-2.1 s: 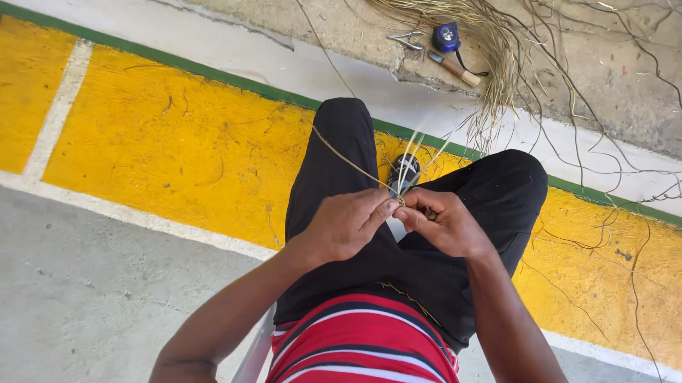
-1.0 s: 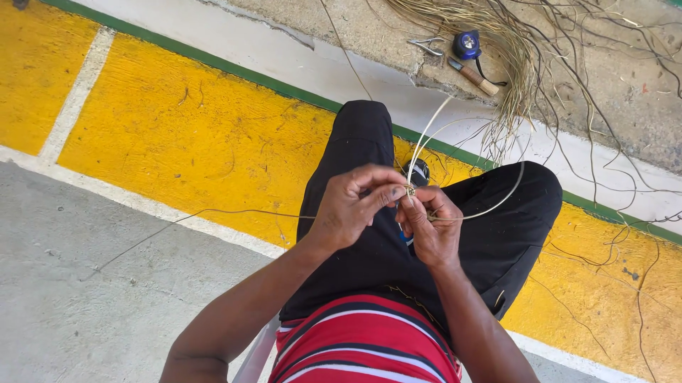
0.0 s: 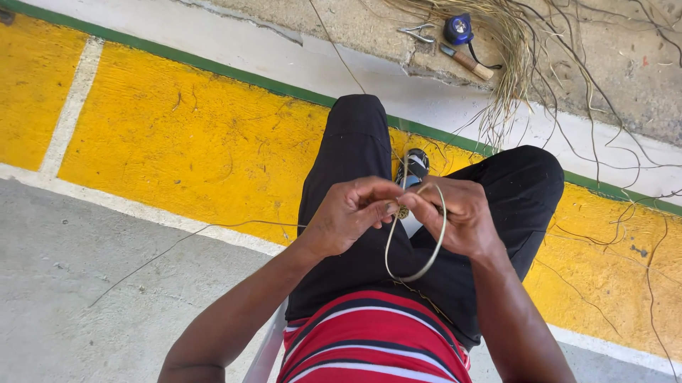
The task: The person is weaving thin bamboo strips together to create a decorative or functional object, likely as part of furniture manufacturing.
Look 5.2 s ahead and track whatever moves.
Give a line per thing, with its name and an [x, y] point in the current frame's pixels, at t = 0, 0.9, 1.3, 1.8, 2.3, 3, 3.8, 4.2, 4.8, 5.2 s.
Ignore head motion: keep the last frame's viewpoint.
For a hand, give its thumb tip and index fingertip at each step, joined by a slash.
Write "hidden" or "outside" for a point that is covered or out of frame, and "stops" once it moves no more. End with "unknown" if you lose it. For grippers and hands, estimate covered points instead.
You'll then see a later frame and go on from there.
small woven bamboo knot with trailing strips: [403, 212] [418, 228] [424, 250] [387, 198] [388, 192] [378, 189] [381, 195] [381, 194] [397, 194] [396, 196]
blue-handled awl tool: hidden hidden hidden hidden [405, 238] [405, 220] [401, 213] [402, 215] [417, 213] [427, 212]
left hand: [395, 207]/[405, 196] [406, 220]/[416, 217] [414, 240]/[427, 240] [388, 190]/[388, 173] [385, 203]/[392, 190] [379, 197]/[381, 189] [380, 202]/[381, 192] [377, 205]/[381, 192] [399, 203]/[400, 199] [398, 202]/[395, 207]
right hand: [407, 197]/[413, 206] [411, 189]/[405, 197] [385, 108]/[399, 125] [395, 203]/[392, 204] [395, 200]/[387, 200] [389, 221]/[392, 200] [401, 221]/[397, 197] [397, 224]/[394, 196] [409, 154]/[406, 150] [641, 101]/[634, 112]

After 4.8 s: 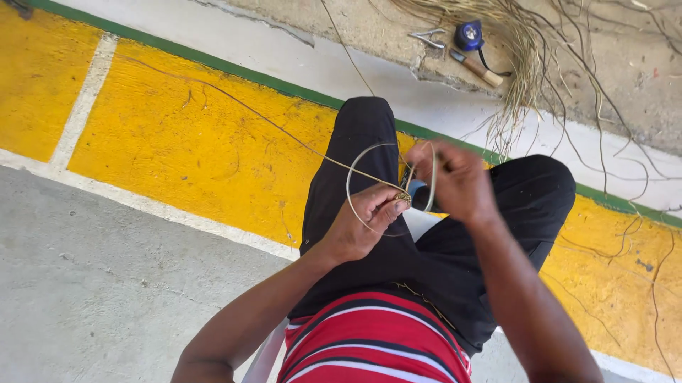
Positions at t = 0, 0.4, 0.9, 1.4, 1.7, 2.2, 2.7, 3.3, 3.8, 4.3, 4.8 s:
small woven bamboo knot with trailing strips: [403, 198] [402, 200] [398, 204] [396, 204] [393, 206] [399, 209] [405, 219] [408, 209] [405, 214] [408, 217] [407, 245]
blue-handled awl tool: [422, 217] [432, 216] [445, 215] [433, 218] [429, 221] [435, 221] [437, 207] [439, 220] [427, 237] [428, 241] hidden
left hand: [404, 206]/[405, 203] [403, 206]/[400, 210] [400, 213]/[397, 214] [400, 212]/[398, 214] [398, 217]/[400, 210] [401, 219]/[398, 215] [400, 224]/[405, 237] [399, 213]/[400, 210] [394, 211]/[396, 203] [396, 216]/[403, 211] [401, 239]/[407, 235]
right hand: [416, 159]/[412, 154] [648, 113]/[641, 124] [418, 202]/[424, 195] [405, 205]/[410, 196] [399, 208]/[404, 200] [402, 215]/[407, 206] [411, 209]/[406, 205] [414, 219]/[412, 227] [403, 221]/[398, 225] [403, 226]/[395, 228] [415, 209]/[413, 219]

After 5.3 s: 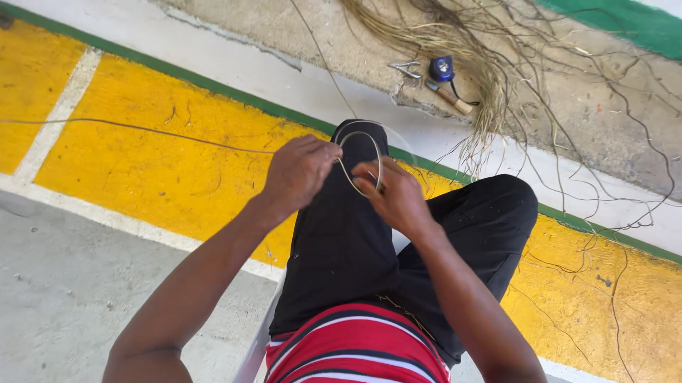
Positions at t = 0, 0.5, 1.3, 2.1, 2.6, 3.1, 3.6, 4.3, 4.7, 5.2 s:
small woven bamboo knot with trailing strips: [338, 157] [346, 174] [344, 184] [342, 188] [341, 188] [347, 187] [348, 192] [355, 200] stops
blue-handled awl tool: hidden hidden hidden hidden hidden hidden [557, 110] [414, 212] [398, 208] [389, 207]
left hand: [333, 158]/[337, 153] [340, 181]/[347, 170] [338, 190]/[340, 183] [337, 193]/[344, 184] [336, 200]/[342, 192] [342, 195]/[352, 190] [341, 185]/[345, 182] [354, 208]/[355, 197] [356, 208]/[355, 201] [356, 208]/[354, 207]
right hand: [356, 181]/[357, 171] [348, 178]/[354, 174] [352, 178]/[352, 169] [335, 164]/[329, 157] [343, 177]/[338, 170] [291, 58]/[289, 61] [546, 92]/[563, 78] [385, 200]/[387, 194] [372, 198]/[372, 192] [364, 196]/[365, 187]

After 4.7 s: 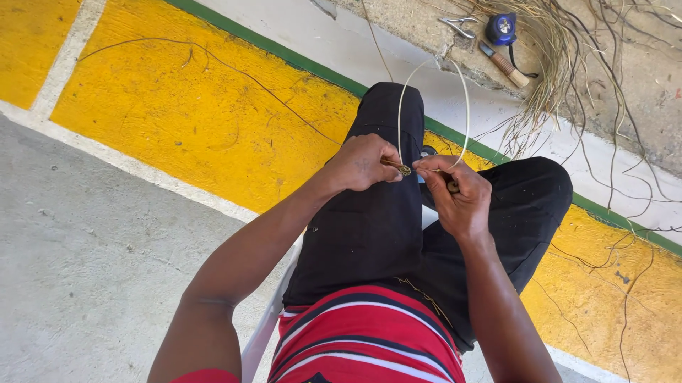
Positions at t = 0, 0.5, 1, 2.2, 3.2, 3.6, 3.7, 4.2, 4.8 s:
blue-handled awl tool: [452, 186] [441, 184] [426, 186] [409, 220] [432, 205] [434, 210] [434, 210] [431, 212] [471, 182]
left hand: [398, 179]/[398, 171] [398, 179]/[396, 178] [394, 182]/[394, 173] [413, 186]/[416, 165] [402, 180]/[407, 174] [403, 181]/[406, 176] [404, 182]/[406, 176] [404, 185]/[405, 176] [396, 170]/[407, 170]
right hand: [423, 172]/[424, 165] [414, 168]/[417, 159] [405, 175]/[407, 167] [421, 176]/[415, 173] [418, 202]/[419, 173] [421, 205]/[418, 178] [421, 206]/[417, 179] [420, 207]/[415, 183] [463, 183]/[473, 167]

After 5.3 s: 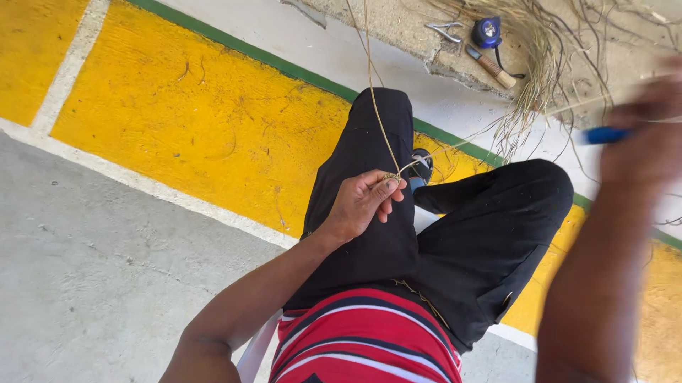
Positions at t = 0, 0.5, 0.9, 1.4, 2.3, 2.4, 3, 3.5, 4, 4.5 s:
small woven bamboo knot with trailing strips: [391, 178] [394, 176] [384, 175] [390, 176] [393, 185] [394, 185] [396, 189] [398, 191] [399, 203] [405, 204]
blue-handled awl tool: [607, 135] [550, 172] [503, 202] [480, 200] [439, 197] [439, 197] [428, 204] [440, 194] [424, 189] [437, 176]
left hand: [393, 183]/[404, 188] [395, 182]/[405, 183] [384, 178]/[397, 179] [389, 180]/[402, 179] [393, 189]/[402, 191] [394, 190]/[403, 192] [397, 195]/[404, 195] [394, 196]/[403, 199] [396, 206]/[402, 212] [402, 208]/[410, 218]
right hand: [642, 90]/[638, 98] [613, 175]/[610, 168] [495, 162]/[484, 166] [677, 205]/[662, 202] [408, 179]/[410, 171] [407, 180]/[409, 171] [401, 190]/[408, 183] [412, 198]/[411, 184] [405, 198]/[405, 193] [412, 161]/[409, 178]

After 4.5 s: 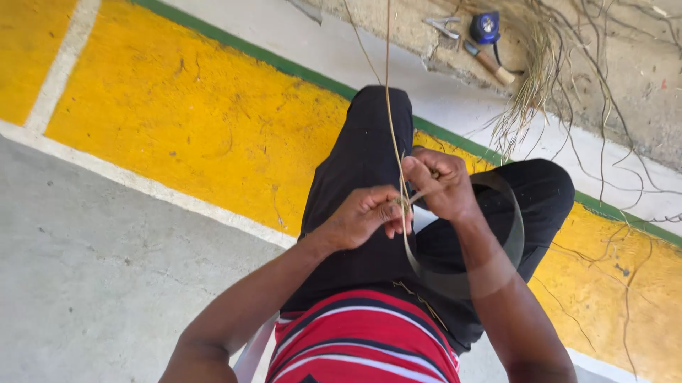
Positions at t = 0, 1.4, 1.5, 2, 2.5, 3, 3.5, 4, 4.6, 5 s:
small woven bamboo knot with trailing strips: [402, 202] [438, 191] [440, 182] [401, 172] [398, 162] [371, 153] [369, 159] [375, 160] stops
blue-handled awl tool: [434, 174] hidden hidden [427, 189] [426, 180] [411, 173] [395, 166] hidden hidden hidden
left hand: [399, 206]/[407, 217] [429, 182]/[425, 166] [431, 173]/[424, 157] [403, 165]/[402, 153] [396, 154]/[399, 151] [372, 146]/[375, 145] [362, 155]/[366, 151] [364, 163]/[372, 156] [366, 169]/[378, 161] [364, 166]/[374, 156]
right hand: [409, 159]/[406, 177] [441, 204]/[450, 204] [442, 194]/[451, 191] [399, 181]/[401, 177] [398, 170]/[397, 163] [374, 160]/[380, 150] [378, 163]/[379, 156] [385, 145]/[384, 140] [397, 143]/[394, 130] [391, 157]/[386, 149]

